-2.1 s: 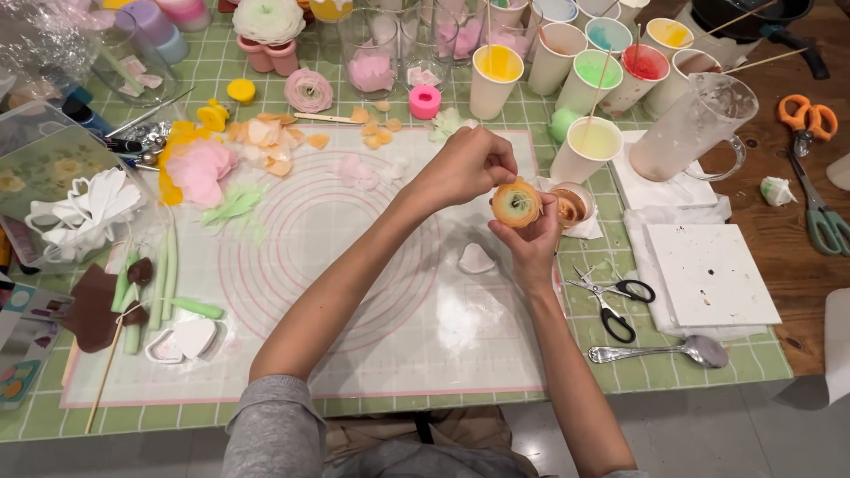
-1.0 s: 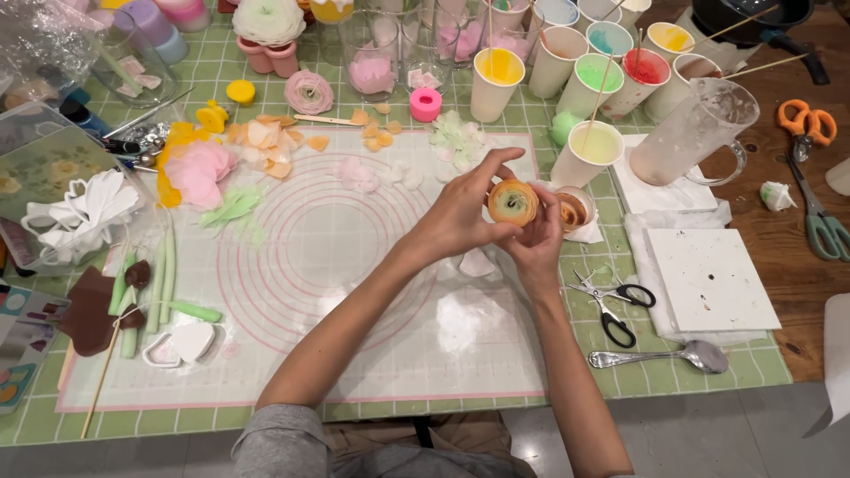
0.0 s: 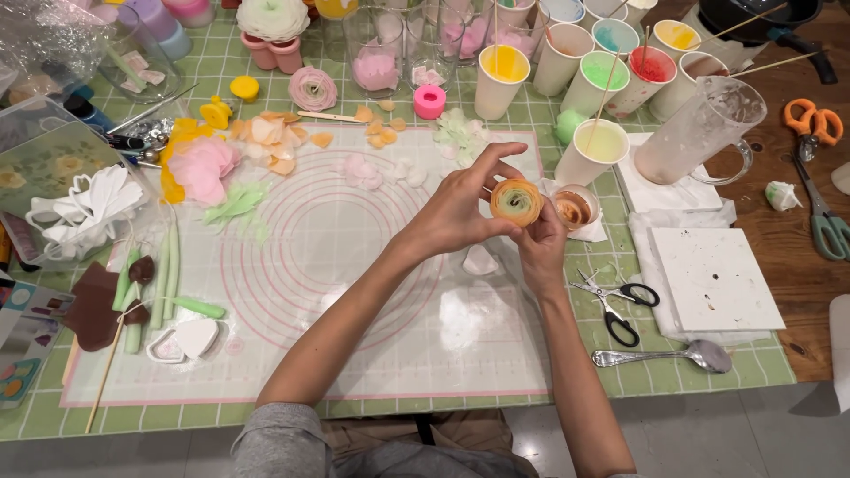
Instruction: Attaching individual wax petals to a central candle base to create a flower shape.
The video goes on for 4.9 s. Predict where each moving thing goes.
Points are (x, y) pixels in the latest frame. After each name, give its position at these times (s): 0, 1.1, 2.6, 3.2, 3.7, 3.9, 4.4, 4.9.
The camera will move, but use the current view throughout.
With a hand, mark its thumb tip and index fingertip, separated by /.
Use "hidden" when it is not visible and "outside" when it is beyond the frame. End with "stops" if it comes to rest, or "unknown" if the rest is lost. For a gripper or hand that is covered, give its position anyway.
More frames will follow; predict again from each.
orange and green wax flower candle: (515, 203) (521, 202) (530, 201) (522, 201) (523, 200) (525, 196) (530, 193) (526, 202)
left hand: (518, 239)/(524, 147) (520, 240)/(525, 151) (525, 233)/(532, 165) (517, 230)/(524, 154) (519, 229)/(524, 154) (527, 232)/(532, 158) (537, 226)/(533, 155) (521, 243)/(541, 166)
right hand: (514, 224)/(520, 190) (515, 225)/(519, 189) (520, 218)/(532, 191) (529, 222)/(527, 182) (531, 222)/(535, 188) (531, 219)/(537, 194) (530, 215)/(551, 184) (506, 218)/(538, 184)

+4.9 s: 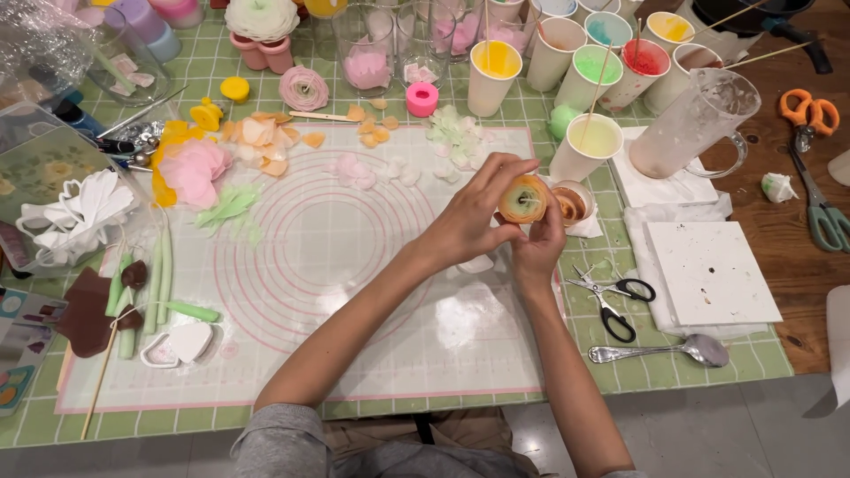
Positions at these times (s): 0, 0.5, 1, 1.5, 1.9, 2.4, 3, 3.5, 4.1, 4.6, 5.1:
orange and green wax flower candle: (523, 199) (518, 202) (541, 197) (693, 264) (735, 304) (579, 196) (501, 197) (499, 200) (495, 191) (501, 186) (520, 201)
orange wax petal: (379, 104) (379, 104) (379, 104) (379, 104) (379, 104) (379, 104) (378, 95) (439, 66) hidden hidden hidden
left hand: (518, 240)/(537, 162) (426, 127)/(432, 112) (497, 189)/(505, 167) (628, 244)/(636, 235) (669, 273)/(638, 261) (504, 122)/(503, 126) (377, 102)/(380, 98) (434, 76)/(432, 65) (573, 179)/(578, 173) (571, 173)/(576, 172) (530, 121)/(533, 117)
right hand: (504, 215)/(535, 180) (490, 220)/(515, 187) (547, 215)/(520, 181) (701, 293)/(661, 248) (709, 325)/(712, 288) (569, 214)/(558, 182) (487, 217)/(485, 189) (476, 226)/(502, 176) (489, 222)/(503, 204) (494, 211)/(507, 195) (495, 220)/(527, 189)

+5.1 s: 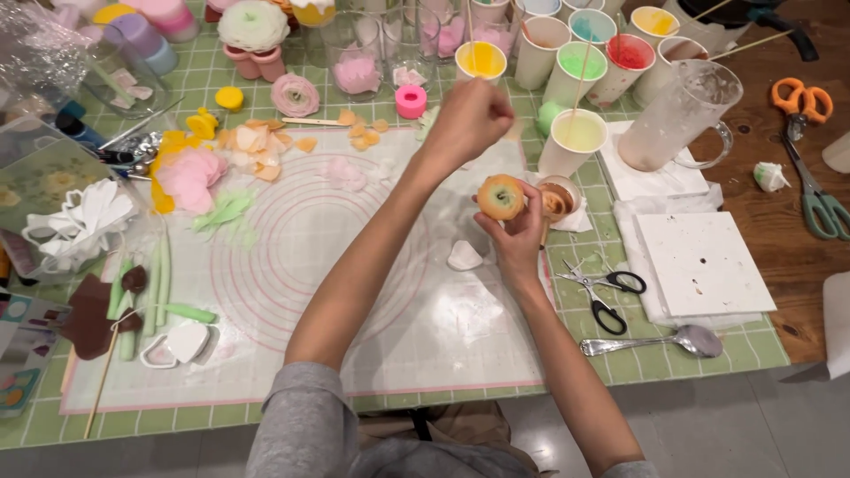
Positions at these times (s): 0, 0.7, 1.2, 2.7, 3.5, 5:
orange and green wax flower candle: (501, 197) (490, 203) (490, 205) (489, 203) (486, 206) (487, 199)
orange wax petal: (381, 126) (381, 126) (381, 126) (381, 126) (381, 126) (500, 102)
left hand: (507, 118)/(510, 114) (480, 176)/(484, 170) (478, 180)/(481, 176) (485, 236)/(483, 175) (481, 237)/(480, 188) (495, 98)/(496, 87)
right hand: (477, 216)/(507, 184) (466, 222)/(503, 193) (467, 224)/(501, 194) (466, 222)/(488, 183) (470, 227)/(487, 190) (466, 222)/(481, 188)

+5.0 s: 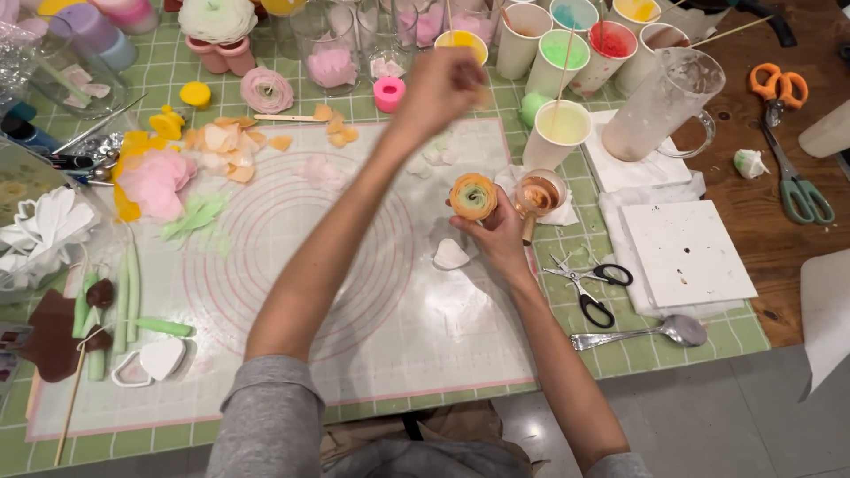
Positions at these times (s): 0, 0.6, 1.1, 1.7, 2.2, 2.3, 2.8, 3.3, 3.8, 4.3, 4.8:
orange and green wax flower candle: (473, 197) (475, 185) (482, 186) (490, 187) (486, 193) stops
orange wax petal: (483, 97) hidden hidden (483, 164) (482, 172) (480, 172) (477, 179) (483, 180) hidden hidden hidden
left hand: (478, 93)/(478, 82) (541, 177)/(551, 172) (541, 159)/(548, 158) (472, 156)/(474, 151) (473, 170)/(476, 164) (470, 170)/(474, 164) (470, 176)/(474, 173) (474, 177)/(476, 176) (483, 231)/(484, 173) (470, 228)/(481, 167) (474, 233)/(488, 171)
right hand: (452, 220)/(467, 185) (465, 211)/(471, 198) (483, 202)/(487, 186) (464, 207)/(490, 170) (459, 214)/(488, 173) (458, 217)/(482, 175) (457, 219)/(476, 179) (462, 217)/(479, 181) (465, 216)/(486, 176) (489, 218)/(472, 182) (495, 218)/(479, 184)

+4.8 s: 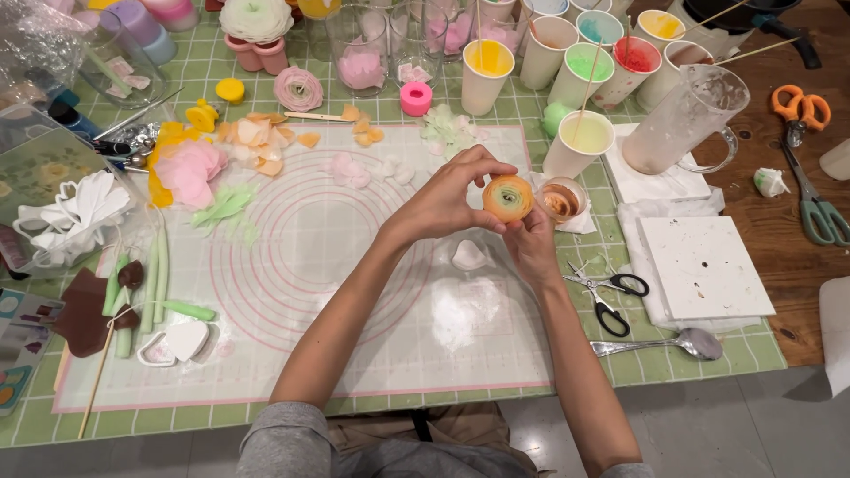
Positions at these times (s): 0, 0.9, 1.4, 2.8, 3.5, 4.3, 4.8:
orange and green wax flower candle: (507, 198) (508, 194) (510, 194) (526, 188) (510, 183) (495, 177) (509, 191)
orange wax petal: (375, 134) (375, 134) (375, 134) (378, 132) hidden hidden (506, 144)
left hand: (499, 236)/(516, 175) (504, 234)/(517, 167) (507, 231)/(515, 164) (372, 128)/(379, 123) (569, 166)/(570, 161) (565, 170)/(567, 170) (497, 137)/(497, 131)
right hand: (519, 222)/(503, 189) (519, 216)/(512, 176) (522, 218)/(518, 180) (534, 212)/(514, 189) (498, 207)/(497, 192) (501, 205)/(501, 193) (506, 212)/(510, 183)

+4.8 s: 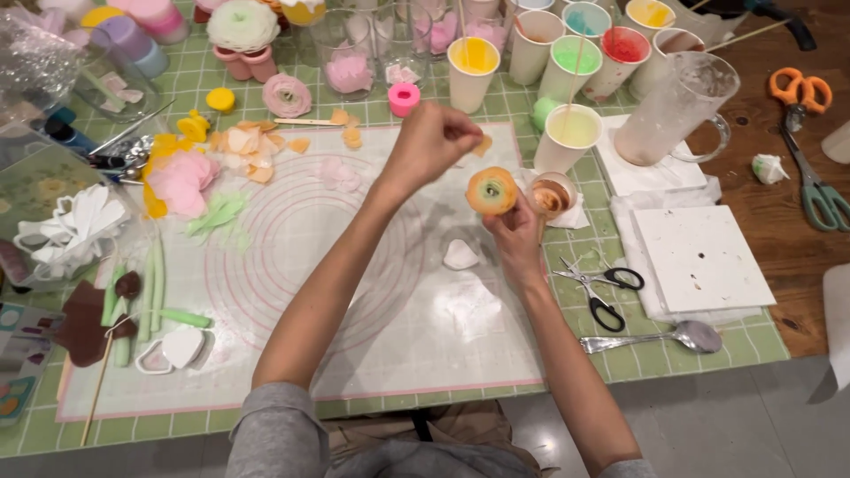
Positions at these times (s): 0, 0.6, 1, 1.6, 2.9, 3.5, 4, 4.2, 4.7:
orange wax petal: (482, 145) (484, 172) (483, 174) hidden hidden hidden hidden hidden hidden
left hand: (474, 138)/(475, 132) (475, 169)/(481, 164) (480, 169)/(483, 168) (489, 238)/(496, 173) (499, 237)/(497, 176) (500, 236)/(499, 177) (498, 229)/(494, 173) (498, 230)/(496, 168) (515, 234)/(494, 154)

